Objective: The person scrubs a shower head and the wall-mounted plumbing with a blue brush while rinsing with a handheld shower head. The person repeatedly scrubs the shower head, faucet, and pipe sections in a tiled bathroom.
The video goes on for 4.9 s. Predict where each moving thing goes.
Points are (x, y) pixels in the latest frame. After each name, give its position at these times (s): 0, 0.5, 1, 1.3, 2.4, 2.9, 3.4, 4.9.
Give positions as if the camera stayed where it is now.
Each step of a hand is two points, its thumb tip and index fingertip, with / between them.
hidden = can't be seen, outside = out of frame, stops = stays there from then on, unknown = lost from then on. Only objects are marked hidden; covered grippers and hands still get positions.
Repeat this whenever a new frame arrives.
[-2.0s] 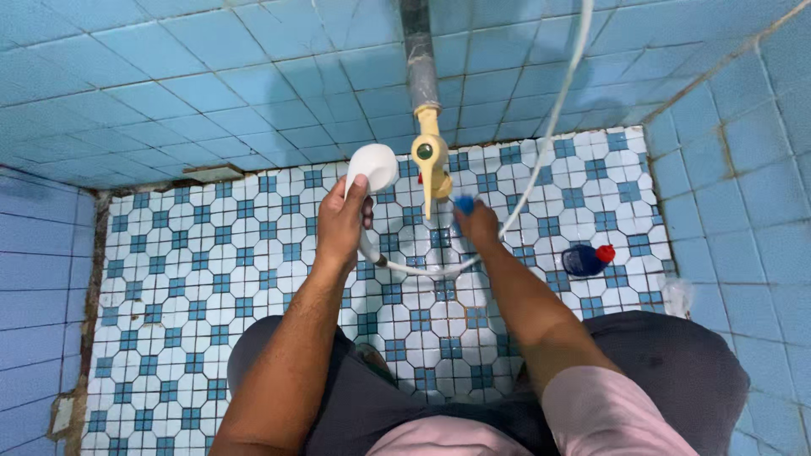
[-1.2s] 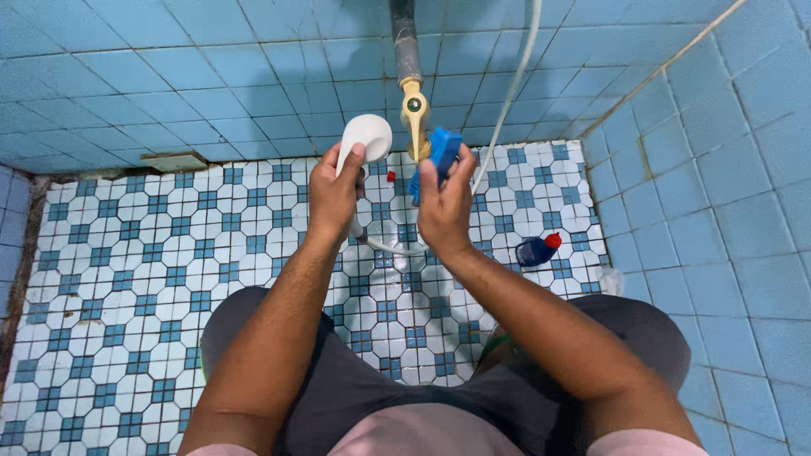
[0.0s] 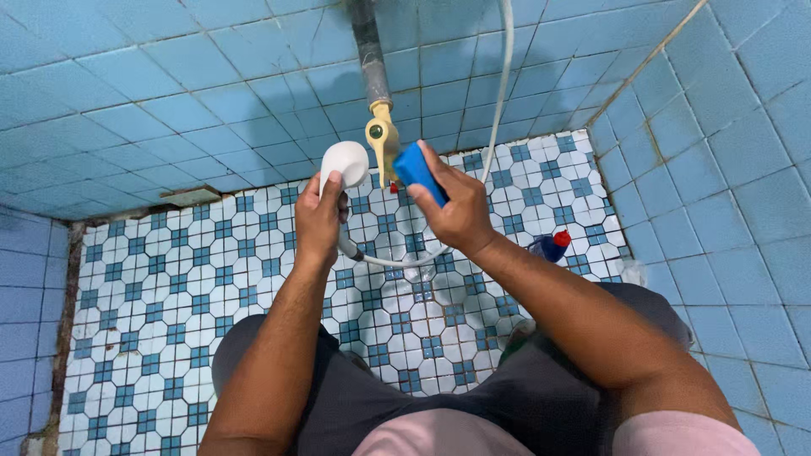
blue scrub brush: (418, 174) (404, 141) (399, 138) (395, 146) (398, 134) (392, 112) (383, 89) (393, 94)
left hand: (336, 172)/(347, 173) (332, 174)/(343, 174) (333, 174)/(344, 172) (333, 175)/(344, 175) (326, 176)/(339, 179) (325, 174)/(338, 177) stops
right hand: (410, 189)/(425, 145) (410, 142)/(413, 107) (393, 160)/(416, 102) (388, 172)/(404, 107) (406, 139)/(401, 91) (403, 117)/(404, 75) (382, 119)/(363, 81) (405, 113)/(377, 82)

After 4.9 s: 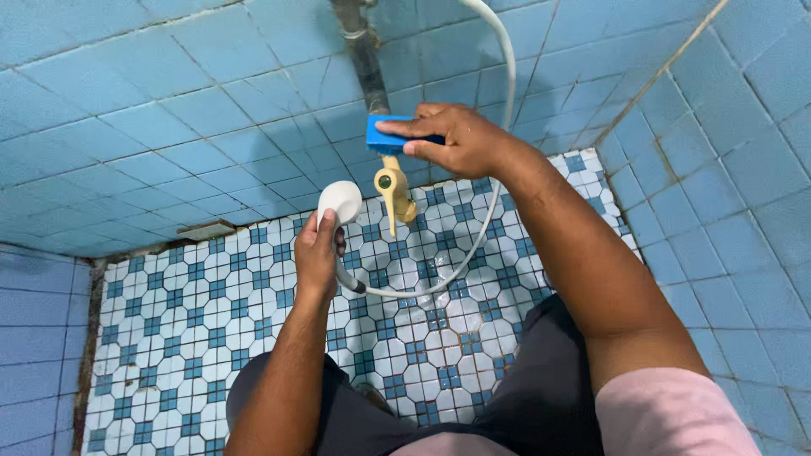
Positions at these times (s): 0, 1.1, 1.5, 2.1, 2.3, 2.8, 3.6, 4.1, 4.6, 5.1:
blue scrub brush: (397, 133) (364, 16) (372, 53) (395, 4) outside (396, 20) (397, 38) (400, 80) (359, 49) (391, 91)
right hand: (409, 150)/(382, 123) (390, 54)/(347, 42) (389, 60)/(340, 48) unknown

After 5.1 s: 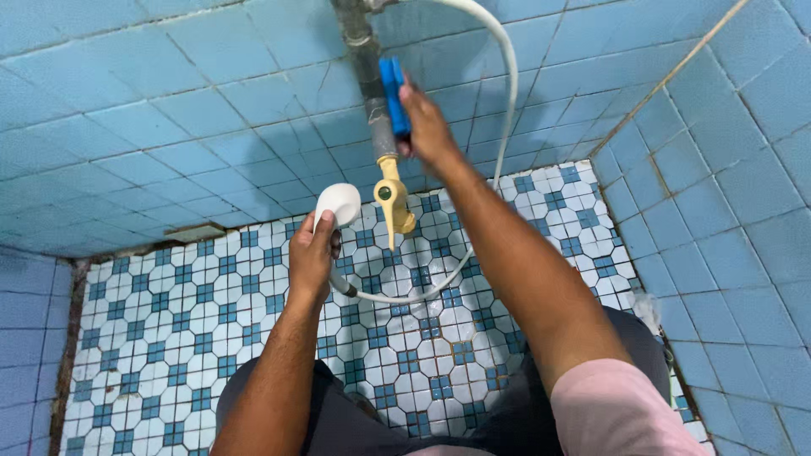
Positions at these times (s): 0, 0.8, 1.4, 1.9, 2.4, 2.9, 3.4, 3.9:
blue scrub brush: (395, 98) (381, 153) (383, 109) (383, 132) (398, 160) (386, 148) (377, 133) (385, 155)
white handheld shower head: (336, 209) (332, 213) (328, 214) (329, 215) (334, 221) (331, 217) (333, 215) (341, 168)
left hand: (329, 212)/(340, 210) (323, 219)/(337, 220) (323, 221)/(336, 224) (325, 222)/(338, 224) (328, 224)/(341, 227) (327, 222)/(340, 224) (328, 217)/(341, 222) (340, 177)/(339, 163)
right hand: (406, 91)/(394, 76) (397, 164)/(393, 122) (382, 127)/(377, 86) (380, 155)/(357, 118) (395, 170)/(368, 134) (385, 165)/(366, 126) (371, 149)/(359, 112) (376, 163)/(360, 123)

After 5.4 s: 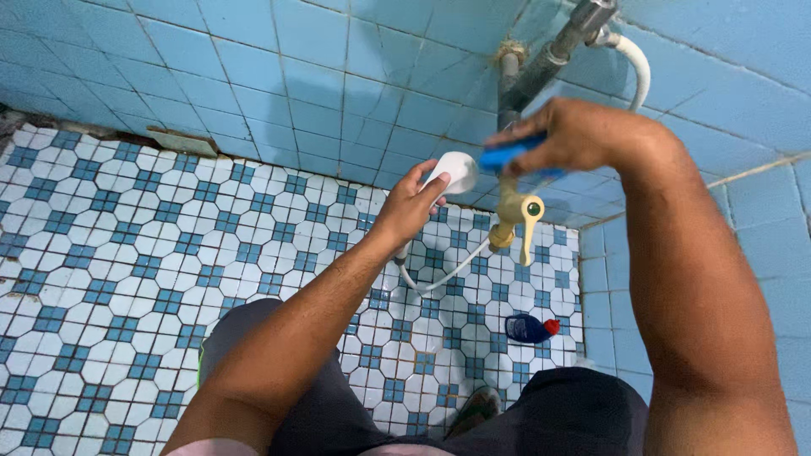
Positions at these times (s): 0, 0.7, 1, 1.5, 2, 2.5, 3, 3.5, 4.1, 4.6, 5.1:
blue scrub brush: (514, 156) (523, 148) (488, 199) (435, 192) (427, 202) (408, 193) (413, 183) (426, 189) (444, 203) (433, 253) (429, 193)
white handheld shower head: (450, 176) (452, 184) (443, 184) (461, 177) (464, 186) (434, 211) (431, 213) (419, 222) (461, 203) (470, 199) (439, 211)
left hand: (446, 177)/(437, 163) (445, 184)/(440, 169) (433, 180)/(431, 170) (430, 190)/(437, 182) (446, 202)/(429, 185) (394, 164)/(405, 159) (427, 193)/(402, 170) (428, 184)/(424, 160) (438, 203)/(436, 182) (438, 224)/(450, 221) (424, 192)/(426, 182)
right hand: (510, 180)/(492, 149) (527, 155)/(531, 117) (503, 184)/(496, 186) (432, 203)/(429, 190) (446, 223)/(440, 197) (431, 227)/(437, 205) (423, 227)/(426, 210) (409, 238)/(425, 209) (456, 216)/(464, 197) (464, 207)/(469, 203) (420, 235)/(405, 234)

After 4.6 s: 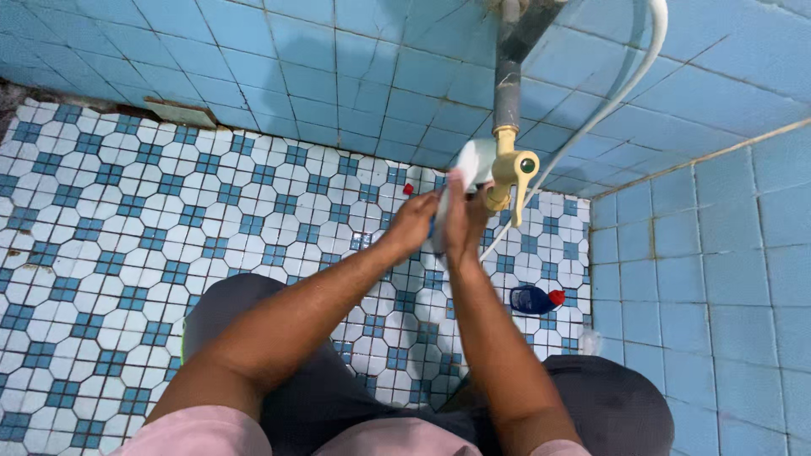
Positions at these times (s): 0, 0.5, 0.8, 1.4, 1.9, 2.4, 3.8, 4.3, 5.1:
blue scrub brush: (432, 223) (428, 160) (463, 146) (481, 153) (481, 88) (493, 68) (498, 12) (487, 85) (499, 98)
white handheld shower head: (471, 167) (439, 179) (470, 180) (489, 193) (492, 191) (499, 197) (487, 194) stops
left hand: (438, 193)/(451, 190) (422, 158)/(426, 147) (454, 161)/(456, 122) (482, 152)/(477, 114) (494, 75)/(473, 47) (507, 69)/(489, 27) (494, 31)/outside (487, 89)/(479, 56) (488, 80)/(503, 84)
right hand: (465, 175)/(471, 171) (418, 204)/(403, 203) (446, 197)/(423, 200) (495, 192)/(466, 214) (501, 197)/(464, 215) (492, 207)/(464, 217) (490, 208)/(458, 224) stops

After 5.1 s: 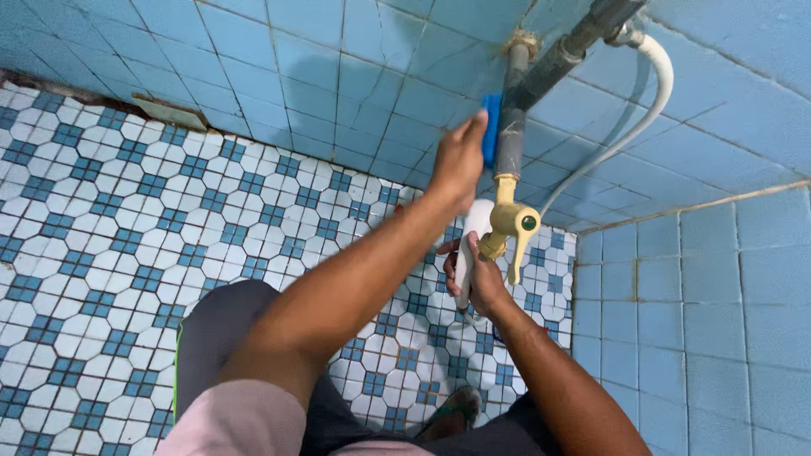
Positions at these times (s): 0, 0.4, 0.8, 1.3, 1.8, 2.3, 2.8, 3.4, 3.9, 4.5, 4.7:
blue scrub brush: (490, 129) (513, 173) (461, 162) (491, 99) (517, 132) (468, 164) (454, 218) (495, 187) (518, 187) (494, 240) (485, 194)
white handheld shower head: (478, 222) (473, 233) (462, 228) (466, 224) (471, 223) (470, 223) (468, 226) (468, 224) (474, 224) (456, 257) (475, 223)
left hand: (481, 111)/(495, 116) (491, 166)/(517, 177) (454, 160)/(452, 145) (492, 123)/(508, 83) (506, 156)/(535, 138) (463, 169)/(457, 133) (453, 199)/(463, 191) (481, 227)/(480, 169) (502, 219)/(542, 178) (489, 261)/(522, 224) (482, 227)/(507, 181)
right hand: (475, 230)/(444, 252) (475, 235)/(449, 257) (470, 236)/(444, 256) (466, 236)/(436, 255) (465, 235)/(436, 253) (459, 238)/(434, 254) (460, 237)/(440, 255) (449, 244)/(429, 259) (460, 239)/(435, 258) stops

